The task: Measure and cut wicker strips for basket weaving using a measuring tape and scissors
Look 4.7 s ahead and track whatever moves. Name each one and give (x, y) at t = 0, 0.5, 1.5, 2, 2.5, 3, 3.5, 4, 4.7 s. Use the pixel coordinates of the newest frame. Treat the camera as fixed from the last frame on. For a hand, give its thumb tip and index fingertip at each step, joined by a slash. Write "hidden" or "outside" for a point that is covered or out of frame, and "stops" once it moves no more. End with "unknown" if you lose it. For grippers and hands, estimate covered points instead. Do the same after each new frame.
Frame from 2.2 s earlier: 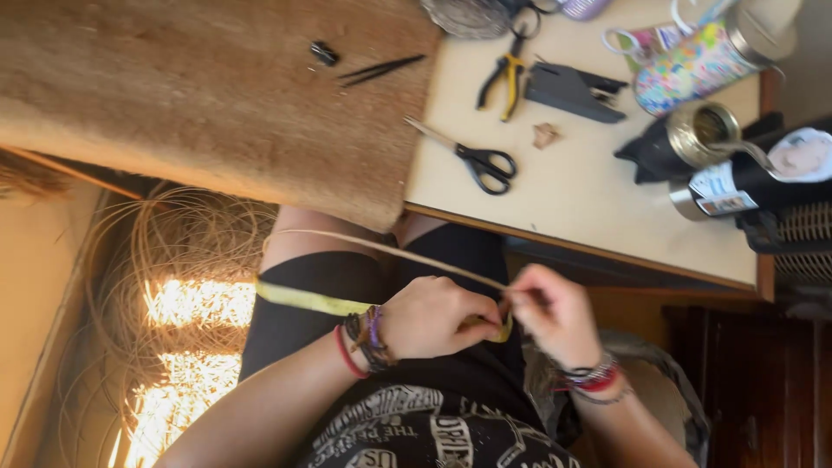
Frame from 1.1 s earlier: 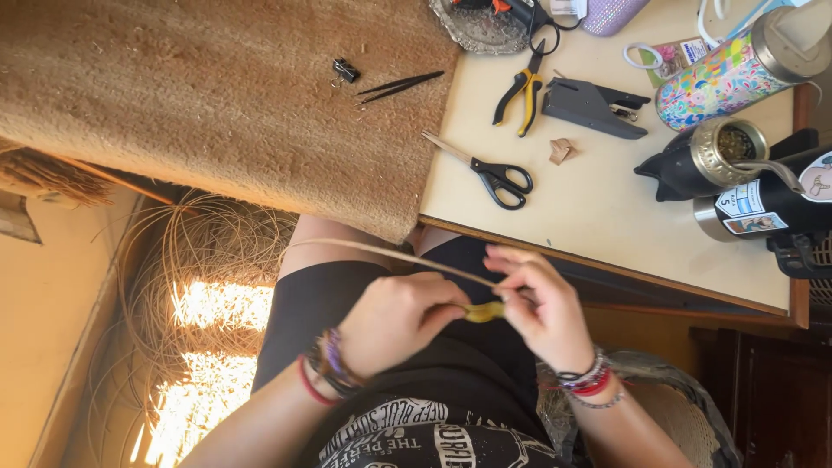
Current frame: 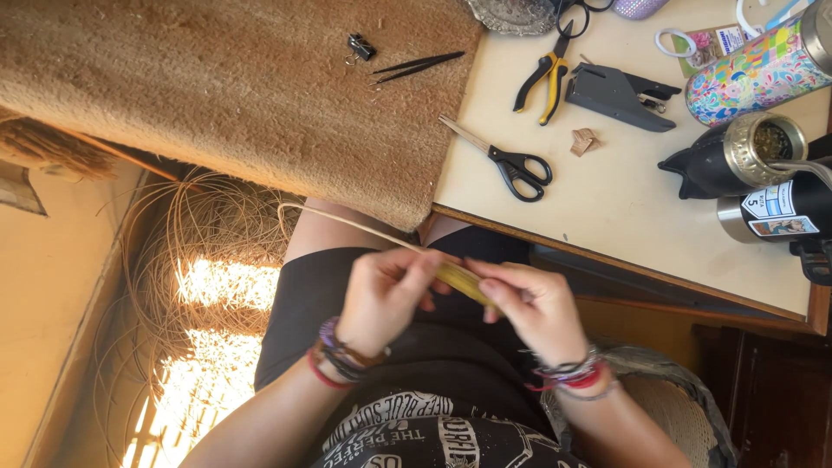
black-handled scissors: (501, 157) (501, 157) (501, 157) (501, 157) (501, 157) (501, 157) (501, 157) (501, 157) (533, 194)
yellow measuring tape: (460, 281) (449, 263) (476, 276) (491, 278) (527, 295) (516, 291) (505, 292) (490, 261) (490, 261)
long wicker strips: (390, 238) (330, 221) (433, 269) (453, 289) (391, 274) (387, 272) (394, 270) (386, 270) (446, 223)
left hand: (437, 256)/(450, 271) (342, 213)/(355, 242) (383, 256)/(375, 257) (436, 271)/(442, 249) (501, 290)/(489, 303) (497, 296)/(487, 300) (493, 287)/(489, 291) (471, 270)/(464, 274) (429, 227)/(430, 228)
right hand: (481, 285)/(471, 266) (555, 302)/(546, 305) (550, 299)/(543, 301) (540, 306)/(534, 306) (545, 309)/(542, 307) (518, 302)/(510, 299) (501, 298)/(503, 294) (526, 253)/(516, 245) (543, 234)/(547, 198)

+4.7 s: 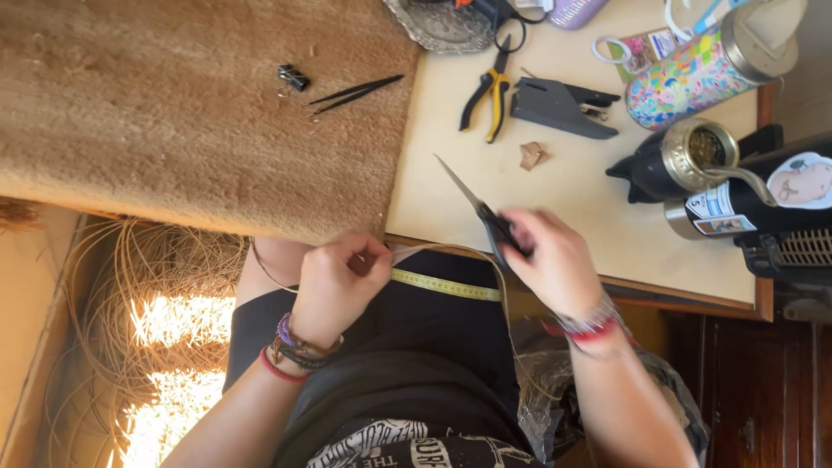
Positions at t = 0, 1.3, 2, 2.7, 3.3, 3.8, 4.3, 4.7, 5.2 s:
black-handled scissors: (487, 217) (458, 294) (462, 208) stops
long wicker strips: (403, 252) (407, 278) (425, 294) (433, 295) (373, 284) (447, 345) (412, 338) (405, 288) (426, 337)
left hand: (386, 258)/(387, 259) (407, 298)/(408, 327) (427, 303)/(431, 336) (440, 298)/(445, 311) (213, 242)/(238, 237) (442, 360)/(420, 364) (373, 368)/(340, 277) (275, 312)/(277, 313) (382, 367)/(399, 352)
right hand: (503, 252)/(503, 216) (452, 331)/(444, 296) (460, 288)/(444, 298) (432, 321)/(433, 351) (518, 321)/(509, 337) (469, 351)/(463, 348) (500, 349)/(501, 349) (555, 314)/(541, 318) (489, 342)/(487, 342)

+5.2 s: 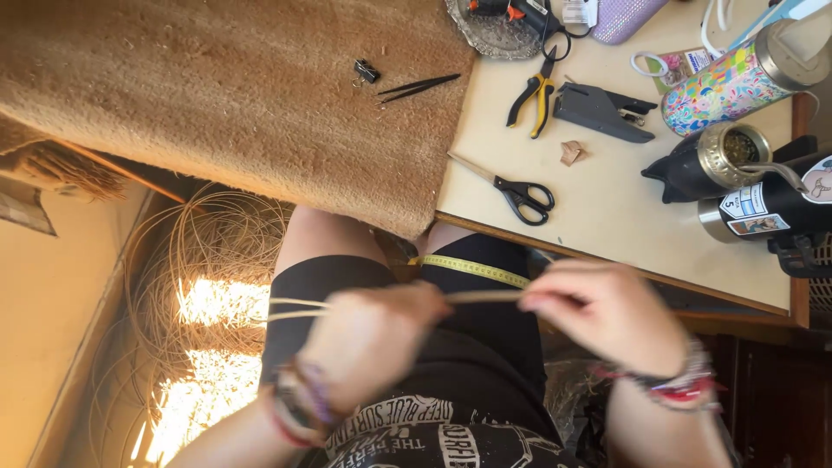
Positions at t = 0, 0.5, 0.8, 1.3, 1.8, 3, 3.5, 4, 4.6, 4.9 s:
black-handled scissors: (504, 187) (504, 187) (504, 187) (504, 187) (504, 187) (504, 187) (504, 187) (504, 187) (507, 192) (521, 243)
long wicker strips: (468, 296) (368, 328) (444, 270) (457, 298) (363, 329) (448, 291) (444, 278) (378, 304) (421, 261) (398, 246)
left hand: (428, 318)/(442, 309) (500, 340)/(473, 327) (323, 272)/(294, 286) (412, 320)/(416, 317) (492, 332)/(467, 324) (428, 354)/(435, 239) (330, 278)/(333, 277) (497, 320)/(499, 258) (407, 273)/(406, 287) (385, 260)/(390, 281)
right hand: (527, 303)/(525, 305) (486, 320)/(493, 328) (609, 290)/(595, 300) (533, 311)/(527, 308) (494, 315)/(493, 322) (509, 305)/(506, 303) (552, 307)/(543, 303) (491, 305)/(489, 305) (539, 212)/(530, 186) (524, 267)/(517, 240)

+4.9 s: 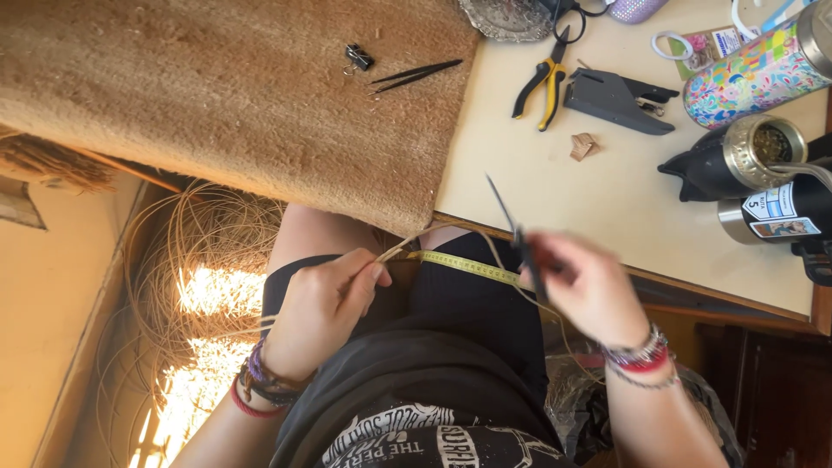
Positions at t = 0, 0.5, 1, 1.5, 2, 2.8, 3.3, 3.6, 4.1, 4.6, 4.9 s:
black-handled scissors: (524, 247) (458, 303) (450, 306) (471, 239) (463, 177) stops
long wicker strips: (390, 252) (426, 290) (423, 293) (406, 270) (414, 263) (419, 231) (381, 247) (438, 280) (453, 261) (354, 337) (453, 259)
left hand: (376, 268)/(382, 290) (415, 303)/(421, 317) (419, 303)/(414, 333) (401, 284)/(415, 307) (413, 274)/(430, 306) (415, 241)/(444, 236) (219, 190)/(249, 189) (337, 276)/(328, 308) (351, 260)/(357, 257) (497, 337)/(468, 325) (303, 271)/(316, 266)
right hand: (527, 270)/(520, 242) (461, 373)/(439, 311) (443, 361)/(441, 328) (465, 286)/(461, 243) (465, 238)/(438, 209) (420, 269)/(403, 278) (496, 282)/(497, 307) (507, 290)/(514, 312) (561, 289)/(561, 304) (484, 319)/(506, 331) (585, 288)/(596, 304)

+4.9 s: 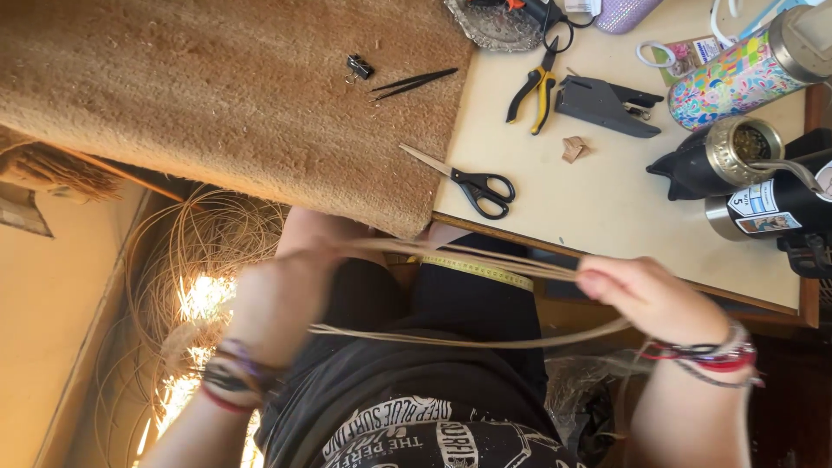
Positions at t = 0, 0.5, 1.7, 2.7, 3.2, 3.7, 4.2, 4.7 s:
long wicker strips: (455, 256) (361, 318) (450, 260) (486, 292) (473, 297) (441, 274) (444, 282) (454, 295)
left hand: (310, 269)/(323, 264) (492, 313)/(466, 313) (342, 276)/(329, 260) (458, 310)/(448, 308) (489, 339)/(478, 255) (377, 297)/(353, 283) (362, 275)/(359, 287) (477, 320)/(460, 247)
right hand: (583, 283)/(594, 299) (495, 305)/(504, 314) (578, 286)/(578, 294) (525, 294)/(527, 300) (491, 299)/(501, 302) (527, 286)/(528, 285) (530, 295)/(505, 287) (480, 294)/(462, 287)

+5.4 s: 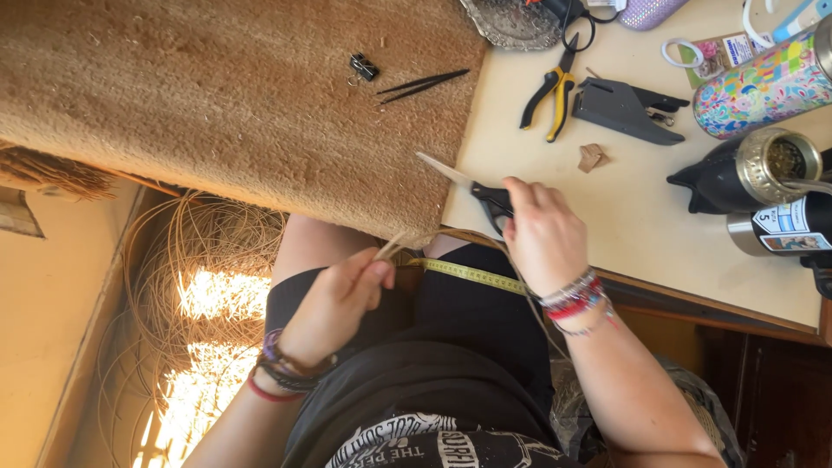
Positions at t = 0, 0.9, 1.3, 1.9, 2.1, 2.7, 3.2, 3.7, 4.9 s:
black-handled scissors: (482, 194) (467, 319) (474, 334) (473, 192) stops
long wicker strips: (391, 247) (427, 297) (436, 328) (418, 286) (417, 265) (408, 238) (402, 244) (434, 288) (495, 319)
left hand: (381, 265)/(390, 285) (416, 314)/(404, 351) (424, 350)/(420, 374) (414, 301)/(418, 331) (414, 285)/(427, 311) (413, 241)/(447, 231) (350, 184)/(387, 196) (459, 351)/(404, 367) (463, 338)/(461, 332)
right hand: (511, 225)/(508, 184) (457, 357)/(449, 329) (484, 363)/(467, 360) (494, 215)/(488, 186) (454, 273)/(444, 254) (436, 280)/(424, 277) (443, 287)/(428, 319) (486, 307)/(493, 328) (522, 326)/(528, 334)

